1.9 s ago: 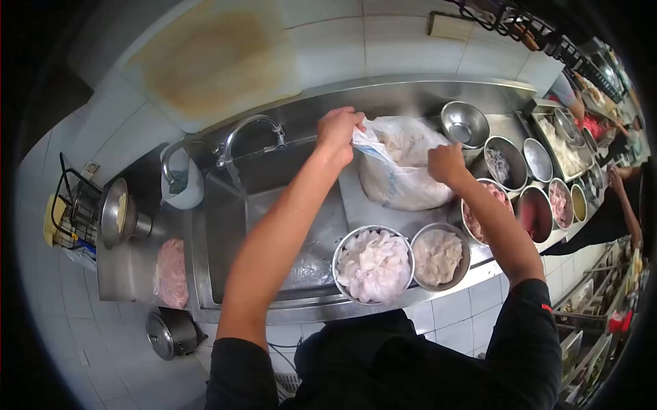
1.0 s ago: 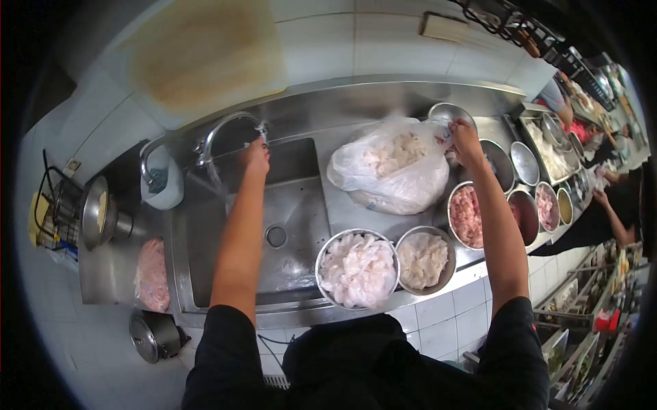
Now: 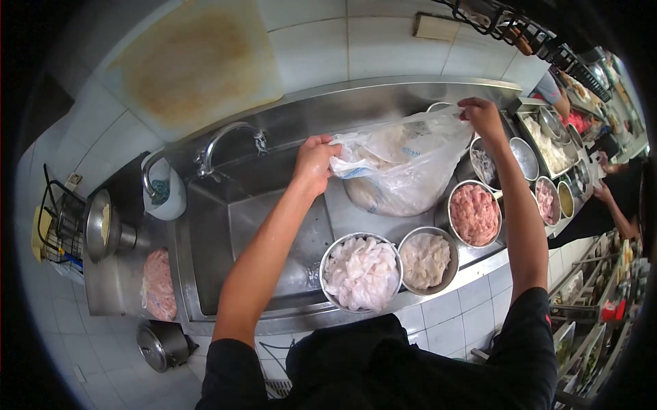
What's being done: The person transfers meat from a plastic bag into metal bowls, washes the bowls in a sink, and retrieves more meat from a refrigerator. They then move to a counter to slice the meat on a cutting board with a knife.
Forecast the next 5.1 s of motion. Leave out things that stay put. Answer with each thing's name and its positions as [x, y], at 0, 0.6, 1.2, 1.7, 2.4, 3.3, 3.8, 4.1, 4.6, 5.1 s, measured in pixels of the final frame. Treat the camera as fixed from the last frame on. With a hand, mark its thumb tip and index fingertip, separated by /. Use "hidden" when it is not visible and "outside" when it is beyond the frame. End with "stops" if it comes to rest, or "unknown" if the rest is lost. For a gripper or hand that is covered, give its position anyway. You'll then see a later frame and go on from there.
white plastic bag of meat: [398, 166] [391, 170] [391, 163] [387, 166] [383, 162] [365, 179] [364, 180] [364, 177] [368, 181] [368, 169]
left hand: [339, 147]/[332, 139] [329, 141]/[327, 132] [351, 102]/[343, 91] [322, 185]/[308, 153] [387, 49]/[381, 70] [367, 125]/[371, 132] [338, 145]/[334, 150] [330, 154]/[326, 156] [372, 159]/[365, 153] [375, 124]/[376, 116]
right hand: [465, 109]/[458, 101] [441, 135]/[441, 136] [433, 135]/[433, 133] [466, 124]/[465, 123] [393, 100]/[390, 106] [369, 122]/[377, 144] [408, 156]/[410, 156] [415, 160]/[416, 162] [387, 127]/[387, 137] [401, 116]/[399, 121]

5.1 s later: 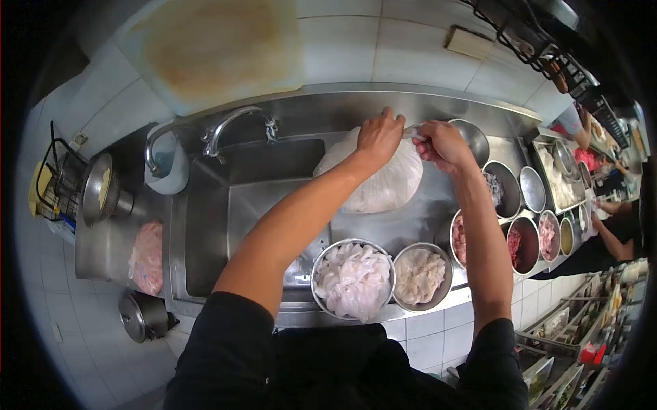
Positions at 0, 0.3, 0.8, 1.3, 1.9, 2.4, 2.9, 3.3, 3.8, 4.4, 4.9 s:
white plastic bag of meat: [378, 176] [375, 172] [372, 175] [370, 177] [369, 179] [364, 173] [368, 183] [371, 191] [354, 187] [361, 185] [364, 181]
left hand: [392, 131]/[394, 123] [384, 137]/[384, 122] [371, 150]/[369, 146] [379, 151]/[374, 156] [372, 150]/[368, 147] [351, 139]/[347, 148] unknown
right hand: [420, 128]/[418, 133] [410, 123]/[407, 121] [390, 123]/[387, 123] [385, 166]/[382, 152] [404, 150]/[402, 143] [407, 186]/[400, 177] unknown

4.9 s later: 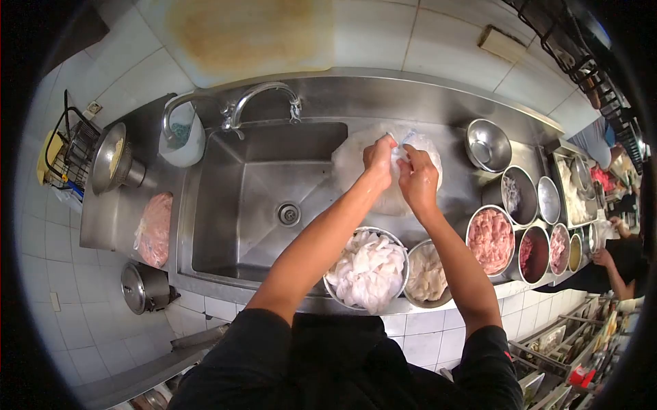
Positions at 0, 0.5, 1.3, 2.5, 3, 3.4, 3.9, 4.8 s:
white plastic bag of meat: [388, 169] [387, 173] [383, 174] [215, 214] hidden hidden hidden hidden
left hand: [393, 141]/[394, 145] [385, 153]/[384, 153] [379, 170]/[384, 161] [199, 348]/[182, 316] outside unknown
right hand: [405, 162]/[404, 148] [397, 161]/[398, 155] [399, 164]/[404, 159] [229, 179]/[226, 135] unknown

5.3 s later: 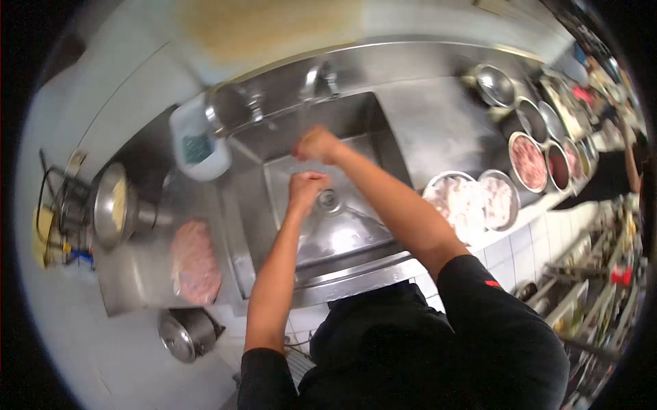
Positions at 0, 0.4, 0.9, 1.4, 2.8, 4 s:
metal pot heaped with white meat: [455, 205] [455, 205] [453, 200] [460, 101] stops
empty steel bowl: [552, 122] [552, 122] [552, 122] [552, 122] [548, 117] [296, 186]
left hand: [327, 181]/[326, 179] [332, 177]/[330, 175] [326, 181]/[323, 176] [328, 176]/[326, 170] [317, 164]/[301, 159] [287, 198]/[285, 192]
right hand: [302, 158]/[301, 153] [421, 237]/[421, 236] [456, 242]/[454, 226] [367, 155]/[364, 148] [544, 129]/[548, 127] [334, 185]/[325, 187]

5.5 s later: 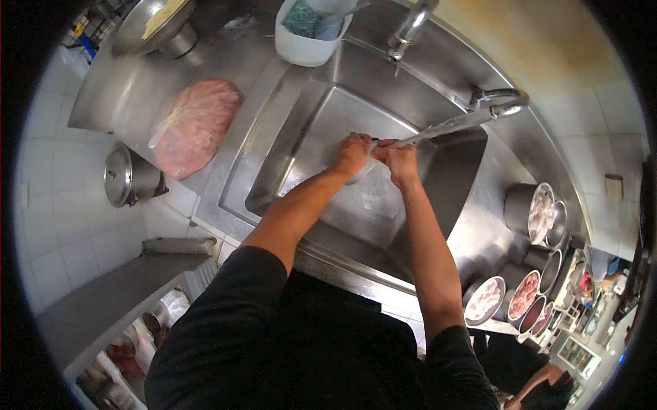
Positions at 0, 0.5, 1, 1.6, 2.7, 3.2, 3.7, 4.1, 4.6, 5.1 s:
empty steel bowl: [363, 160] [362, 156] [368, 154] [366, 146] [316, 158] [340, 174] [401, 159] [346, 182] [391, 181] [387, 230]
empty steel bowl: hidden [314, 151] [314, 151] [314, 151] [333, 171] [405, 165] [461, 186] [356, 138] [406, 179] [399, 203]
left hand: [368, 147]/[366, 144] [351, 142]/[349, 135] [346, 155]/[344, 149] [340, 150]/[337, 144] [284, 172]/[283, 151] [311, 174]/[309, 166] [370, 157]/[367, 147] [312, 178]/[308, 168] [368, 179]/[366, 170] [369, 205]/[371, 195]
right hand: [378, 148]/[377, 145] [377, 147]/[375, 143] [366, 147]/[364, 143] [369, 173]/[364, 173] [338, 180]/[347, 180] [420, 140]/[421, 140] [478, 164]/[479, 158] [394, 133]/[390, 131] [425, 143]/[426, 140] [427, 224]/[426, 217]

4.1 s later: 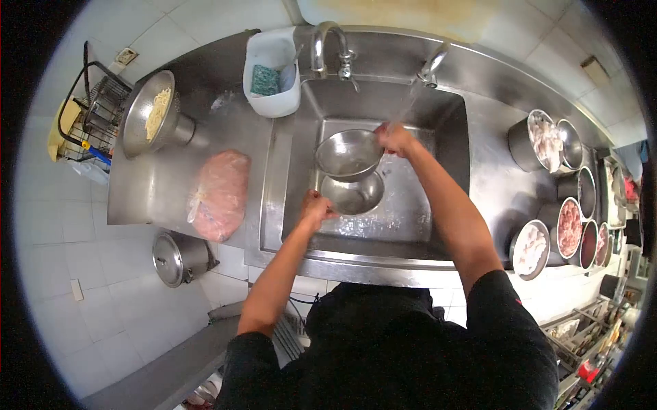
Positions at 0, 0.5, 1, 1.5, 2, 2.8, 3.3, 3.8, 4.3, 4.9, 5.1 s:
empty steel bowl: [353, 193] [392, 177] [401, 219] [457, 207] [511, 195] hidden hidden hidden hidden hidden hidden
empty steel bowl: [349, 155] [396, 168] [407, 192] [503, 180] [519, 183] [519, 183] [519, 183] [519, 183] [519, 183] hidden hidden
shiny steel mixing bowl: [570, 143] [570, 143] [570, 143] [570, 143] [570, 143] [570, 143] [570, 145] [581, 138] [540, 182] [490, 175] [502, 182]
left hand: [330, 202]/[324, 195] [375, 184]/[371, 178] [381, 204]/[381, 195] [400, 139]/[396, 140] [390, 160]/[387, 155] [374, 204]/[374, 198] [505, 195]/[487, 181] [499, 195]/[488, 177] [491, 182]/[477, 178] [492, 198]/[482, 193] [481, 202]/[471, 194]
right hand: [379, 136]/[376, 136] [397, 132]/[398, 129] [439, 200]/[438, 195] [504, 207]/[508, 206] [395, 112]/[393, 107] [526, 119]/[527, 119] [570, 154]/[560, 156] [573, 149]/[571, 145] [550, 201]/[544, 202] [507, 188]/[505, 191] [522, 183]/[522, 183]

